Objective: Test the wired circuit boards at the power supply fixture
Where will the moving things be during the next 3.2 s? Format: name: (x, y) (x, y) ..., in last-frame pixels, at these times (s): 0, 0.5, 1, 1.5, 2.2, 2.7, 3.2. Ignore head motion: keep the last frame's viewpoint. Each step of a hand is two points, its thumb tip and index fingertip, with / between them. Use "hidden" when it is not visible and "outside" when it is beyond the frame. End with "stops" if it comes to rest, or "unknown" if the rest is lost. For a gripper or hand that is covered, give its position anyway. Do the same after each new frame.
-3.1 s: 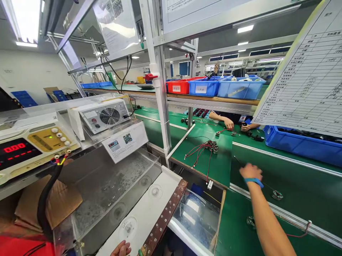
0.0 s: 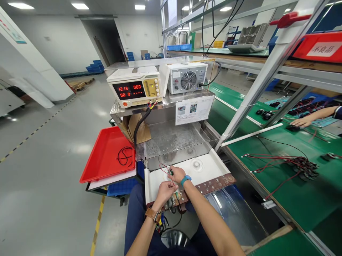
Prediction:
round green circuit board with red and black wires: (170, 172) (171, 172) (170, 173) (183, 164) (309, 179) hidden hidden
round green circuit board with red and black wires: outside outside outside outside hidden hidden (190, 182)
left hand: (180, 185)/(175, 190) (180, 186)/(174, 191) (181, 186)/(173, 191) (172, 178)/(170, 178) stops
right hand: (168, 176)/(170, 170) (169, 176)/(170, 171) (169, 176)/(169, 172) (181, 165)/(183, 163) (304, 183)/(311, 185) unknown

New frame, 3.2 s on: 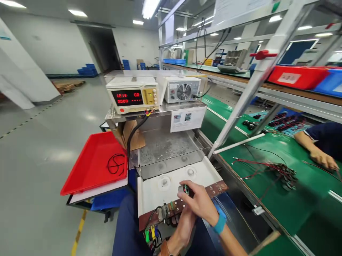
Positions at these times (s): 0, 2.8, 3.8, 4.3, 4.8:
round green circuit board with red and black wires: (185, 190) (165, 181) stops
right hand: (179, 192)/(179, 185) (163, 185)/(164, 180) stops

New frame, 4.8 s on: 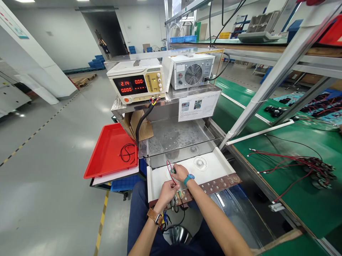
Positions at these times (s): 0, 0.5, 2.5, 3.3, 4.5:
round green circuit board with red and black wires: hidden hidden outside (172, 172) (172, 171)
right hand: (172, 173)/(173, 169) (172, 174)/(173, 169) outside (176, 173)/(170, 172) (172, 173)/(171, 170)

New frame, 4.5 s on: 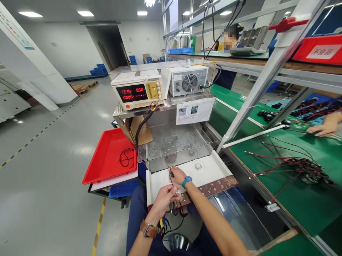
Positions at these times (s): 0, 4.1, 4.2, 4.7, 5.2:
round green circuit board with red and black wires: hidden (191, 173) (184, 173) (174, 174) (170, 175)
left hand: (179, 185)/(180, 188) (202, 210)/(207, 215) (196, 212)/(201, 218) (188, 223)/(193, 232) (183, 218)/(189, 227)
right hand: (171, 176)/(170, 174) (183, 178)/(187, 175) (180, 177)/(182, 171) (171, 172)/(177, 173) (169, 166)/(176, 173)

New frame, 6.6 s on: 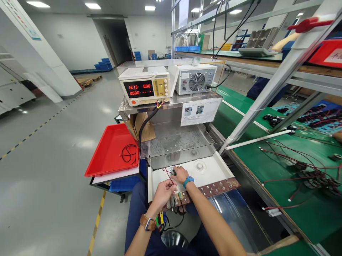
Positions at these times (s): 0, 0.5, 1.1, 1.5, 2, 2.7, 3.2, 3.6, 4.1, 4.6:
round green circuit board with red and black wires: (174, 173) (174, 172) (174, 173) (174, 173) (173, 173) (323, 188) hidden hidden hidden hidden
round green circuit board with red and black wires: hidden hidden hidden hidden hidden outside outside outside (241, 205) (169, 177)
right hand: (171, 176)/(173, 172) (172, 176)/(174, 172) (172, 176)/(174, 172) (172, 176)/(173, 172) (171, 176)/(173, 171) (314, 186)/(327, 193) outside outside (228, 197)/(222, 184) (168, 173)/(172, 170)

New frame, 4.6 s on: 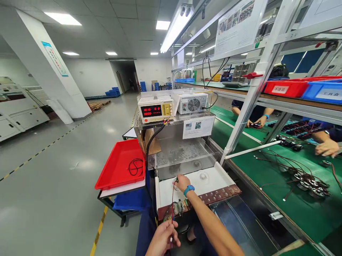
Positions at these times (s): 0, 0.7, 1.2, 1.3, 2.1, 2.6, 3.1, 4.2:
round green circuit board with red and black wires: (176, 180) (176, 182) (179, 179) (179, 179) (180, 180) (180, 180) (179, 180) (293, 173)
left hand: (174, 220)/(176, 225) (181, 221)/(183, 229) (180, 195)/(180, 198) (182, 190)/(180, 193) (189, 190)/(185, 194) (189, 189)/(185, 195) (189, 191)/(185, 196) (183, 182)/(180, 182)
right hand: (174, 181)/(178, 178) (173, 184)/(179, 179) (178, 186)/(179, 181) (178, 186)/(179, 180) (181, 183)/(180, 182) (181, 183)/(180, 182) (182, 185)/(179, 181) (280, 174)/(287, 179)

